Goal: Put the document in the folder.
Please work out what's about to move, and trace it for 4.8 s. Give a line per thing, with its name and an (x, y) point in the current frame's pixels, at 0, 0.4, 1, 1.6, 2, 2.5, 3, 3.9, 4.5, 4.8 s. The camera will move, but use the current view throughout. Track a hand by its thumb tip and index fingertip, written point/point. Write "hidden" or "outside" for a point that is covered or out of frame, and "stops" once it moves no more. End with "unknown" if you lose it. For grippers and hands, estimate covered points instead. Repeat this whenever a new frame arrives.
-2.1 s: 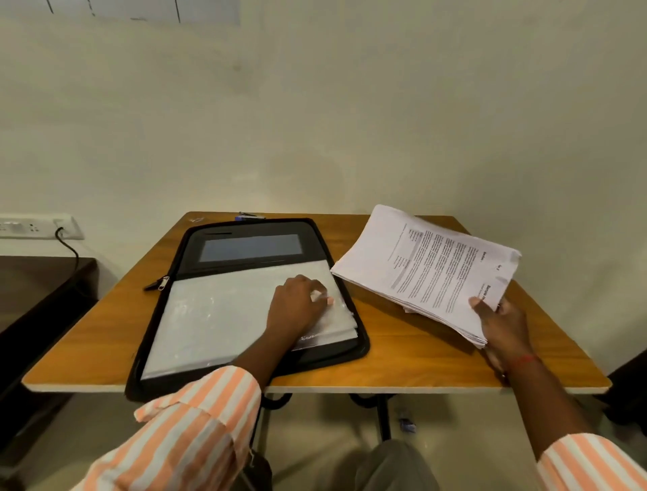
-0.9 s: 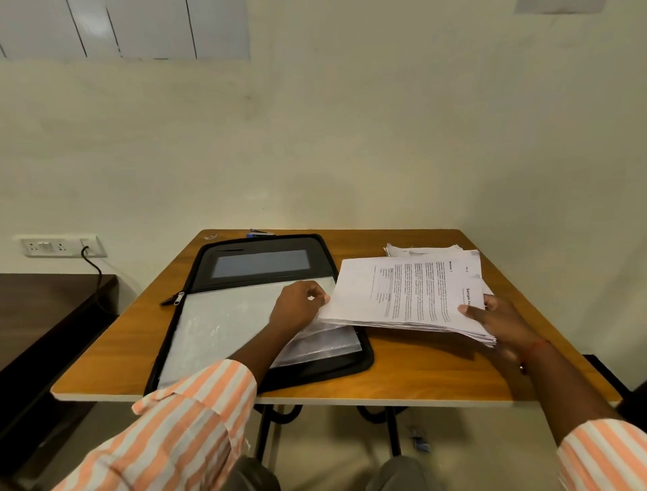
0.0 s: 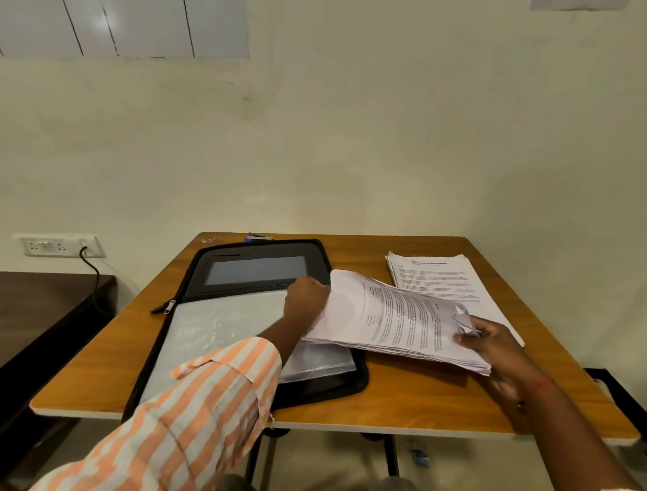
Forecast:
black zip folder with clear sleeves: (248, 316) (249, 308) (249, 304) (251, 320) (246, 322) (246, 322) (247, 321) (224, 323) (202, 330) (251, 294)
printed paper document: (396, 320) (394, 313) (392, 298) (399, 324) (392, 321) (382, 313) (365, 314) (311, 323) (283, 333) (258, 338)
left hand: (325, 291)/(324, 299) (318, 276)/(318, 282) (318, 276)/(318, 286) (328, 332)/(320, 307) (341, 348)/(332, 315) (342, 351)/(332, 317) (345, 353)/(331, 319) (344, 357)/(335, 323) (355, 356)/(351, 345) (354, 354)/(353, 349)
right hand: (453, 340)/(446, 321) (456, 336)/(441, 322) (458, 316)/(448, 311) (452, 319)/(451, 311) (466, 324)/(462, 319) (459, 312)/(451, 296) (440, 308)/(437, 294) (392, 319)/(392, 313) (373, 329)/(365, 322) (353, 328)/(338, 326)

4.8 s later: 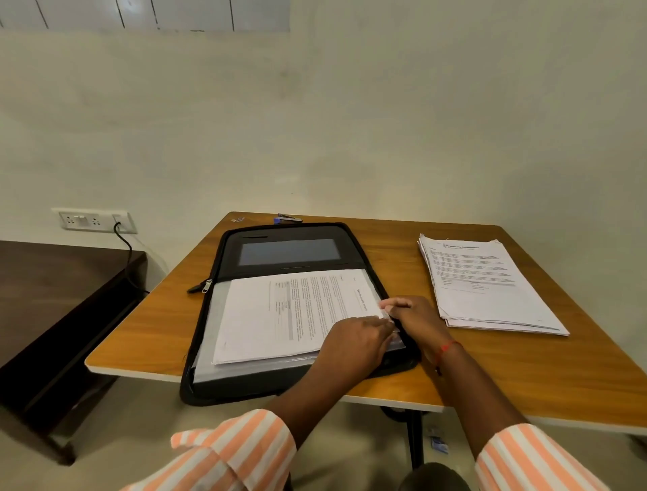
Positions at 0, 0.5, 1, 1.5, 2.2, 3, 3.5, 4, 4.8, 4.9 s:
black zip folder with clear sleeves: (291, 269) (290, 270) (290, 278) (300, 282) (298, 304) stops
printed paper document: (301, 312) (284, 315) (286, 322) (280, 315) (297, 252) (294, 258) stops
printed paper document: (483, 281) (483, 281) (483, 281) (483, 281) (483, 281) (483, 281) (486, 283) (471, 293) (468, 290) (467, 289)
left hand: (395, 333)/(392, 328) (390, 333)/(388, 335) (389, 338)/(389, 324) (388, 307)/(393, 300) (323, 289)/(308, 267) (350, 295)/(348, 288) (391, 326)/(380, 308) (394, 322)/(380, 308) (448, 302)/(439, 301) (441, 301)/(439, 302)
right hand: (391, 309)/(376, 306) (372, 303)/(365, 313) (387, 321)/(377, 321) (381, 319)/(375, 291) (351, 273)/(368, 249) (421, 283)/(430, 274) (443, 295)/(447, 285) (421, 305)/(424, 298) (510, 303)/(538, 303) (512, 301)/(538, 304)

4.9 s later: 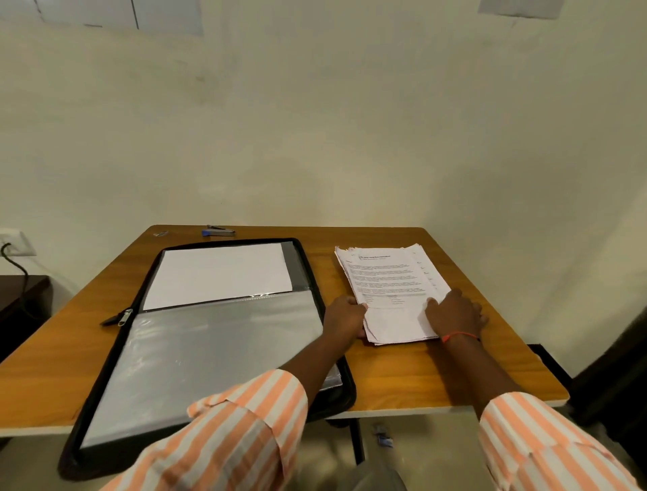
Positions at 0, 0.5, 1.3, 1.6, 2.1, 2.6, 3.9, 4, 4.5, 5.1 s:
printed paper document: (389, 292) (394, 295) (364, 234) (353, 265) (347, 267) (319, 342) (392, 274) (393, 275) (407, 297) (406, 300)
left hand: (366, 305)/(365, 306) (353, 300)/(349, 288) (319, 247)/(316, 243) (306, 253)/(305, 249) (303, 275)/(298, 265) (280, 316)/(285, 310) (296, 311)/(295, 312) (295, 305)/(292, 306) (296, 308)/(297, 307) (300, 310)/(301, 307)
right hand: (430, 298)/(451, 299) (428, 307)/(441, 314) (397, 269)/(405, 258) (376, 273)/(382, 256) (363, 283)/(369, 270) (382, 294)/(374, 293) (431, 298)/(437, 285) (431, 298)/(438, 284) (455, 323)/(457, 309) (456, 315)/(458, 301)

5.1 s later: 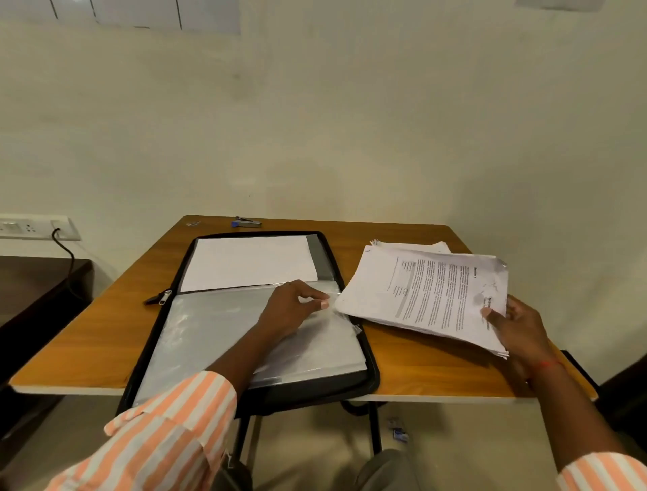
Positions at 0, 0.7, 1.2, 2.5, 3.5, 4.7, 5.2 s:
black zip folder with clear sleeves: (253, 309) (253, 306) (253, 295) (253, 303) (248, 295) stops
printed paper document: (430, 294) (418, 313) (421, 297) (388, 314) (259, 329) (241, 330) (249, 332)
left hand: (326, 298)/(327, 295) (326, 307)/(346, 306) (319, 279)/(330, 280) (346, 332)/(338, 302) (344, 327)/(332, 296) (292, 305)/(295, 284) (284, 318)/(274, 298)
right hand: (481, 310)/(482, 296) (470, 318)/(468, 303) (471, 309)/(465, 298) (436, 297)/(432, 293) (348, 306)/(337, 309) (309, 318)/(313, 293) (308, 308)/(320, 288)

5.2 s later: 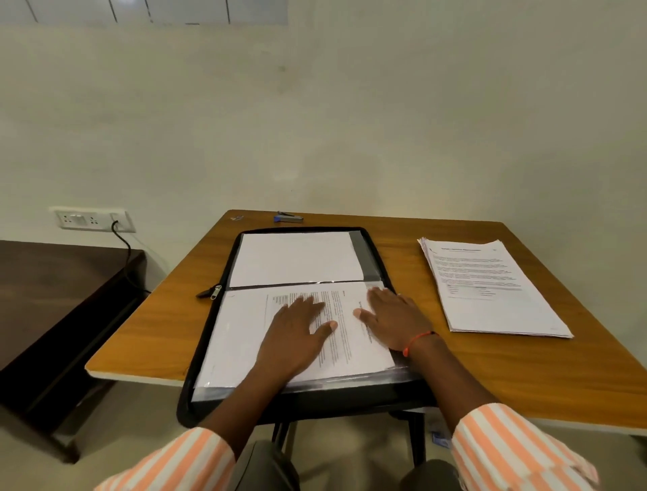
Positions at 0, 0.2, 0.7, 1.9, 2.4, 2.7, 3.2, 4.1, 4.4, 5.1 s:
black zip folder with clear sleeves: (297, 299) (297, 297) (301, 306) (309, 306) (306, 299) (308, 301) (307, 302) (315, 307) stops
printed paper document: (298, 332) (293, 328) (297, 329) (298, 237) (304, 255) stops
printed paper document: (483, 283) (483, 283) (483, 283) (483, 283) (483, 283) (483, 283) (483, 283) (483, 283) (510, 287) (532, 299)
left hand: (334, 320)/(322, 298) (340, 378)/(336, 336) (332, 354)/(332, 351) (332, 284)/(316, 265) (336, 286)/(330, 279) (364, 322)/(358, 311) (356, 282)/(356, 281) (429, 321)/(414, 333) (448, 293)/(438, 294) (453, 293)/(453, 298)
right hand: (356, 310)/(366, 288) (371, 319)/(375, 296) (403, 294)/(389, 291) (369, 272)/(373, 245) (369, 289)/(369, 280) (378, 301)/(392, 306) (394, 297)/(391, 300) (443, 319)/(456, 308) (453, 320)/(453, 324) (488, 329)/(487, 326)

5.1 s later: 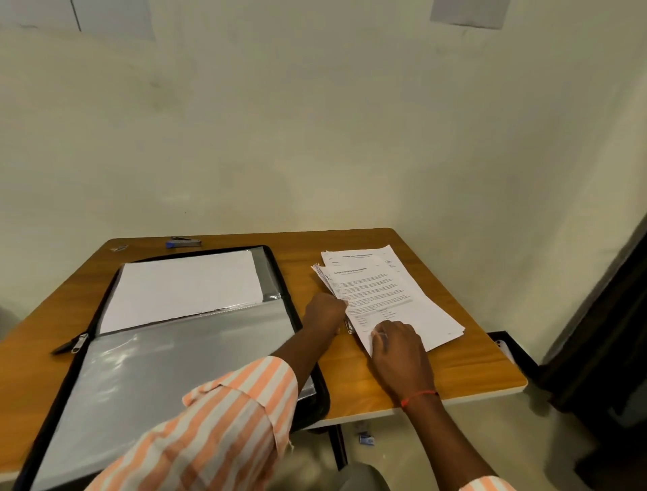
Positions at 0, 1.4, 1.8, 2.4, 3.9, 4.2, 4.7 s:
printed paper document: (389, 302) (358, 267) (317, 304) (362, 295) (364, 330) (362, 330) (363, 315)
left hand: (346, 301)/(346, 305) (320, 280)/(307, 258) (280, 288)/(286, 268) (264, 266)/(267, 260) (272, 318)/(288, 313) (276, 321)/(285, 321) (266, 295)/(276, 299)
right hand: (375, 330)/(376, 328) (372, 297)/(379, 291) (383, 281)/(376, 275) (399, 319)/(398, 304) (406, 343)/(401, 323) (406, 342)/(399, 321) (405, 334)/(395, 317)

